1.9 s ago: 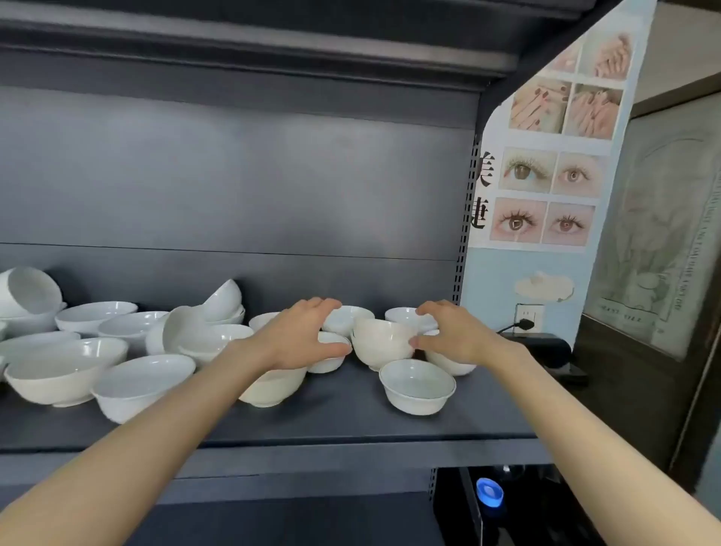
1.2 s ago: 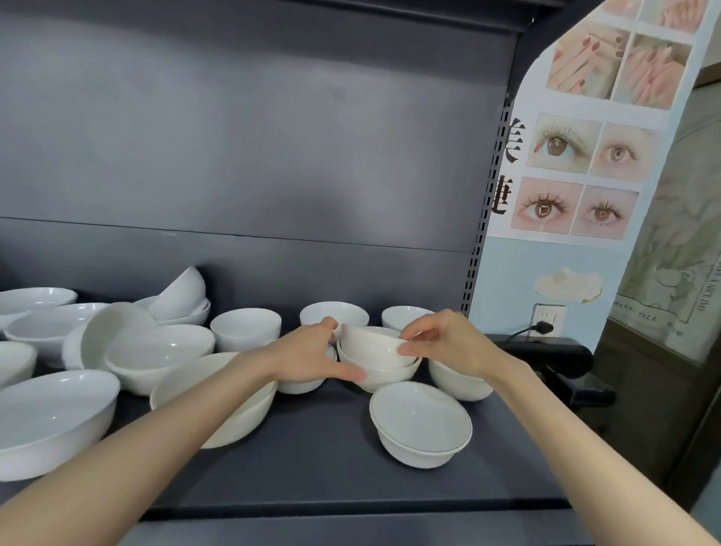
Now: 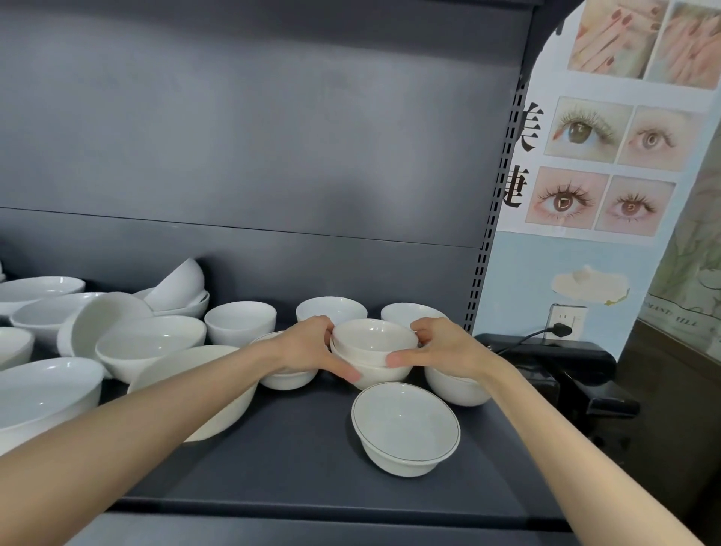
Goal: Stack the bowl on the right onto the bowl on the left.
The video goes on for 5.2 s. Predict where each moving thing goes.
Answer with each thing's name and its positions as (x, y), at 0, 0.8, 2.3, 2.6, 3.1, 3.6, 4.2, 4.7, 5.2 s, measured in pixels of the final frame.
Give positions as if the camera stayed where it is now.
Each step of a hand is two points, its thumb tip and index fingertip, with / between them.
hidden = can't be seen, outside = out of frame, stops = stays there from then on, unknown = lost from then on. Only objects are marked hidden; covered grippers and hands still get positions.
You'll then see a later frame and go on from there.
cream ceramic bowl: (375, 341) (287, 288) (187, 360) (188, 359) (161, 323) (131, 277) (141, 293) (149, 301) (156, 305)
cream ceramic bowl: (373, 371) (290, 328) (185, 396) (187, 397) (156, 364) (126, 309) (138, 323) (147, 329) (153, 334)
cream ceramic bowl: (205, 400) (205, 400) (203, 417) (204, 417) (177, 385) (143, 334) (153, 344) (159, 350) (165, 354)
left hand: (360, 383)/(341, 344) (269, 337)/(249, 285) (178, 435)/(155, 364) (183, 442)/(171, 378) (148, 405)/(125, 345) (120, 343)/(101, 302) (125, 350)/(120, 325) (129, 358)/(131, 320) (127, 367)/(128, 331)
right hand: (381, 359)/(412, 353) (310, 309)/(324, 292) (211, 391)/(235, 332) (211, 401)/(239, 329) (194, 371)/(222, 300) (163, 315)/(178, 267) (169, 326)/(182, 281) (176, 333)/(197, 289) (176, 335)/(209, 287)

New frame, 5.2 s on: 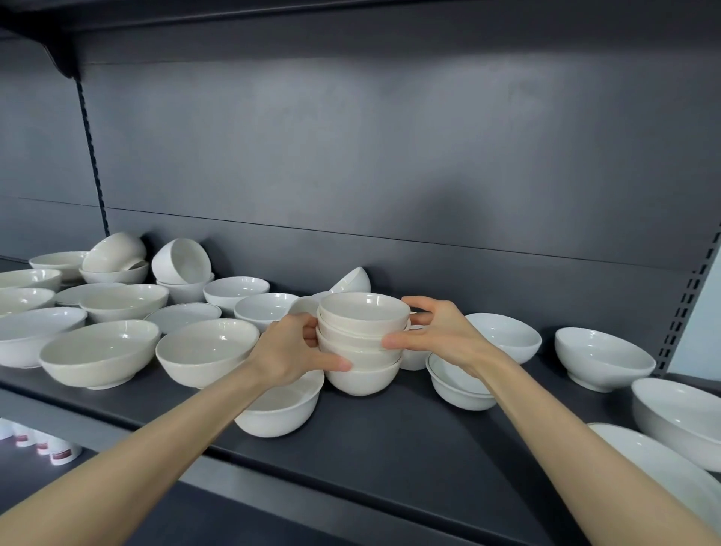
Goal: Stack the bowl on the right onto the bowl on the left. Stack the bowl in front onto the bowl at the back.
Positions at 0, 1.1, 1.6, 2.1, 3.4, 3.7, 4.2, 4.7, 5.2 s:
white bowl with thin dark rim: (659, 467) (659, 467) (659, 467) (659, 467) (558, 411) (501, 366) (477, 363) (503, 381) (521, 388)
left hand: (353, 370)/(332, 334) (350, 364)/(328, 341) (367, 321)/(353, 295) (554, 412)/(540, 341) (534, 447)/(517, 396) (503, 399)/(464, 350) (466, 387)/(450, 345) (509, 418)/(492, 370) (511, 426)/(498, 383)
right hand: (383, 345)/(396, 299) (383, 343)/(392, 303) (465, 345)/(468, 311) (633, 406)/(634, 358) (599, 449)/(601, 406) (528, 392)/(529, 350) (504, 377)/(502, 361) (531, 396)/(525, 364) (553, 400)/(554, 384)

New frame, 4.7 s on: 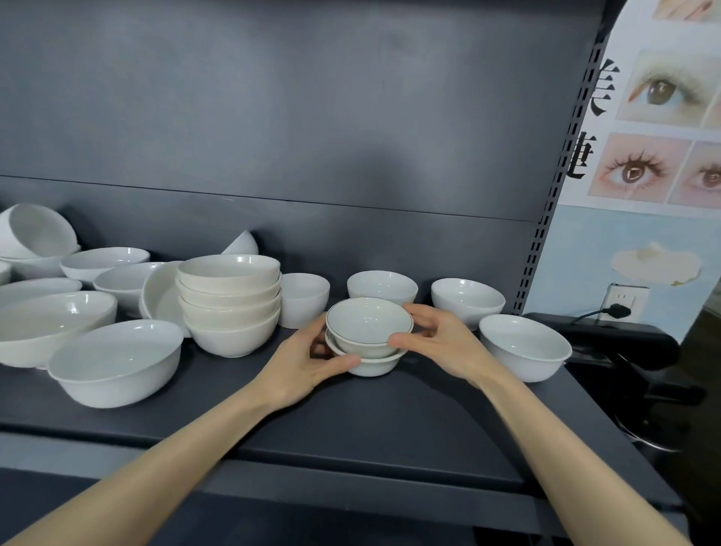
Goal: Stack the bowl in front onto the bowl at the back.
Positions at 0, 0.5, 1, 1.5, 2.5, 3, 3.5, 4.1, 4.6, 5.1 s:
white bowl with thin dark rim: (368, 326) (387, 332) stops
small white footed bowl: (382, 286) (382, 286) (382, 286) (382, 286) (387, 285) (439, 237) (475, 273) (473, 283) stops
left hand: (363, 358)/(356, 317) (371, 366)/(366, 330) (363, 357)/(353, 345) (378, 289)/(365, 273) (397, 293)/(360, 269) (437, 240)/(400, 203) (473, 274)/(451, 265) (470, 292)/(448, 284) (470, 295)/(446, 288) (481, 292)/(447, 288)
right hand: (387, 337)/(383, 308) (405, 338)/(406, 323) (404, 339)/(404, 335) (427, 302)/(433, 277) (408, 298)/(407, 285) (464, 256)/(465, 227) (500, 297)/(501, 275) (496, 309)/(494, 289) stops

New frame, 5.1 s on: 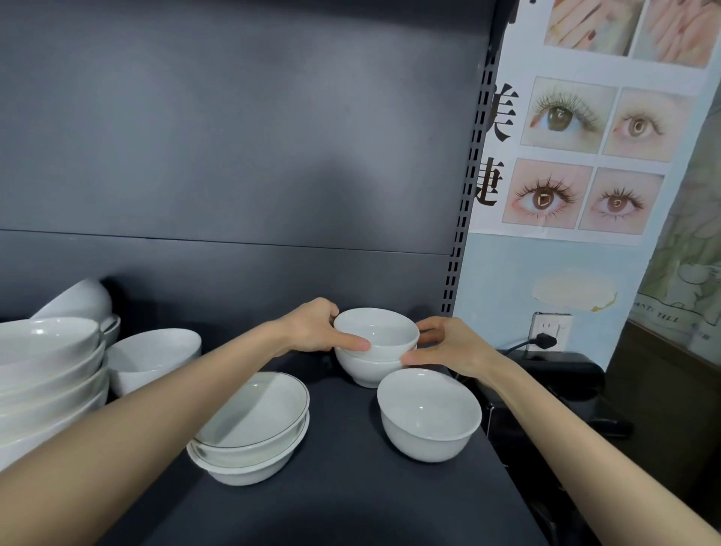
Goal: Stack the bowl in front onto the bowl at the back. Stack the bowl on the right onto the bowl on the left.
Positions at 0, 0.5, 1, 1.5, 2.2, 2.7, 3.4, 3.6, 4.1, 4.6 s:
cream ceramic bowl: (39, 349) (39, 349) (39, 349) (39, 349) (28, 351) (71, 357) (89, 356) (109, 294) (260, 265) (265, 295)
cream ceramic bowl: (45, 390) (45, 390) (45, 390) (45, 390) (54, 380) (92, 388) (109, 389) (132, 335) (264, 294) (267, 320)
cream ceramic bowl: (45, 419) (45, 419) (45, 419) (45, 419) (34, 412) (76, 421) (96, 423) (120, 367) (260, 316) (267, 340)
cream ceramic bowl: (28, 447) (28, 447) (28, 447) (28, 447) (18, 455) (44, 467) (58, 473) (77, 413) (245, 339) (256, 362)
left hand: (376, 349)/(348, 339) (311, 307)/(303, 263) outside outside outside outside outside outside/(28, 349) (207, 341)/(213, 304) (220, 369)/(244, 328)
right hand: (402, 362)/(407, 338) (385, 320)/(392, 286) (141, 367)/(187, 295) outside/(41, 339) outside/(27, 368) outside/(79, 367) outside/(91, 367) (13, 357)/(106, 301) (234, 298)/(274, 265) (246, 322)/(281, 297)

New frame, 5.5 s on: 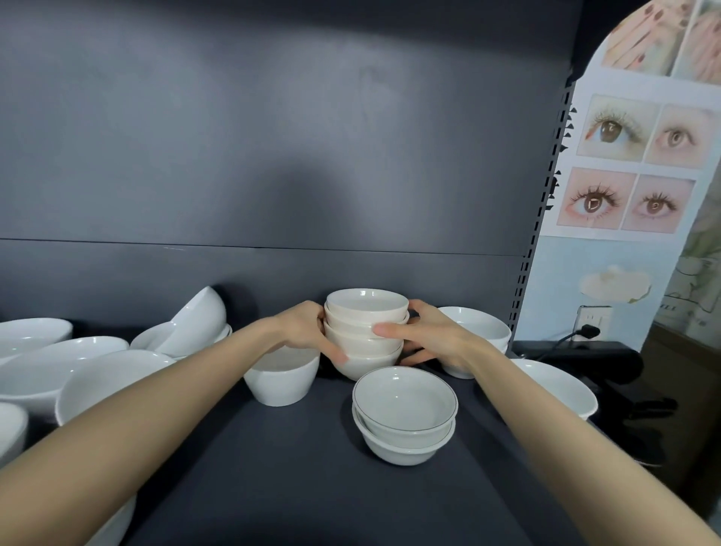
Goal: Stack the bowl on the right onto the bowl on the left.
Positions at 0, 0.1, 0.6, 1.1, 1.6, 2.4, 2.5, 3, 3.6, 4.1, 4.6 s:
white bowl with flared rim: (117, 525) (117, 525) (117, 525) (117, 525) (117, 525) (108, 496) (112, 495) (133, 497) (205, 387) (212, 365) (202, 369)
white bowl with flared rim: (107, 379) (107, 379) (107, 379) (107, 379) (107, 379) (107, 379) (107, 379) (107, 379) (107, 379) (128, 404) (156, 438)
left hand: (340, 364)/(337, 338) (334, 354)/(327, 326) (279, 306)/(274, 251) outside/(7, 389) outside outside outside outside (101, 482)/(83, 405) (106, 457)/(87, 463) (126, 456)/(91, 417)
right hand: (374, 332)/(385, 312) (375, 328)/(391, 313) (365, 304)/(375, 261) (209, 444)/(224, 347) outside/(63, 445) outside/(46, 540) outside/(45, 531) outside/(64, 517) (161, 429)/(196, 390) (192, 396)/(223, 358) (182, 388)/(212, 350)

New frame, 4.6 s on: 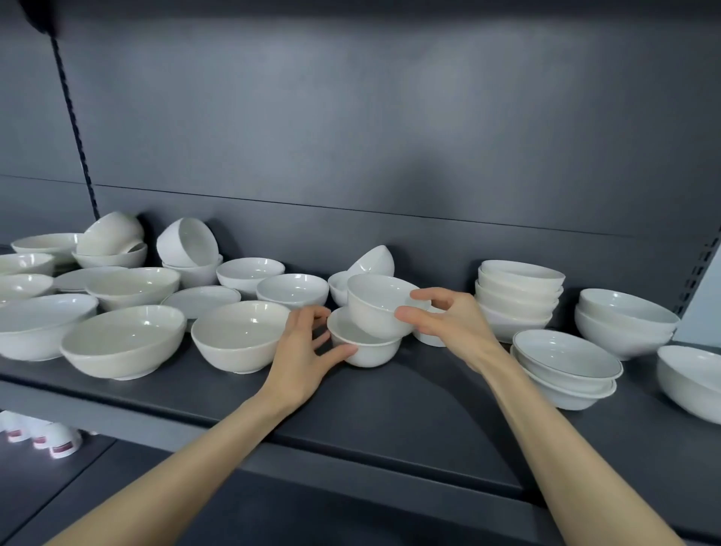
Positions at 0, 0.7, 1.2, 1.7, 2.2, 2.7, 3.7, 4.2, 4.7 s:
white bowl with flared rim: (384, 305) (371, 317) (372, 317) (373, 316) (372, 317) (431, 288) outside outside (697, 348)
white bowl with flared rim: (364, 343) (371, 352) (371, 352) (370, 352) (370, 351) (424, 327) outside (707, 380) (672, 381)
white bowl with flared rim: (693, 382) (693, 382) (693, 382) (693, 382) (693, 382) (693, 382) (693, 382) (693, 382) (682, 407)
left hand: (353, 348)/(336, 317) (368, 362)/(347, 323) (362, 362)/(345, 325) (366, 363)/(346, 325) (365, 365)/(350, 335) (411, 337)/(404, 305) outside outside/(710, 351) (707, 401)/(684, 358)
right hand: (396, 307)/(406, 288) (376, 322)/(391, 299) (383, 332)/(394, 309) (377, 333)/(395, 298) (382, 334)/(391, 304) (446, 311)/(457, 280) outside outside outside

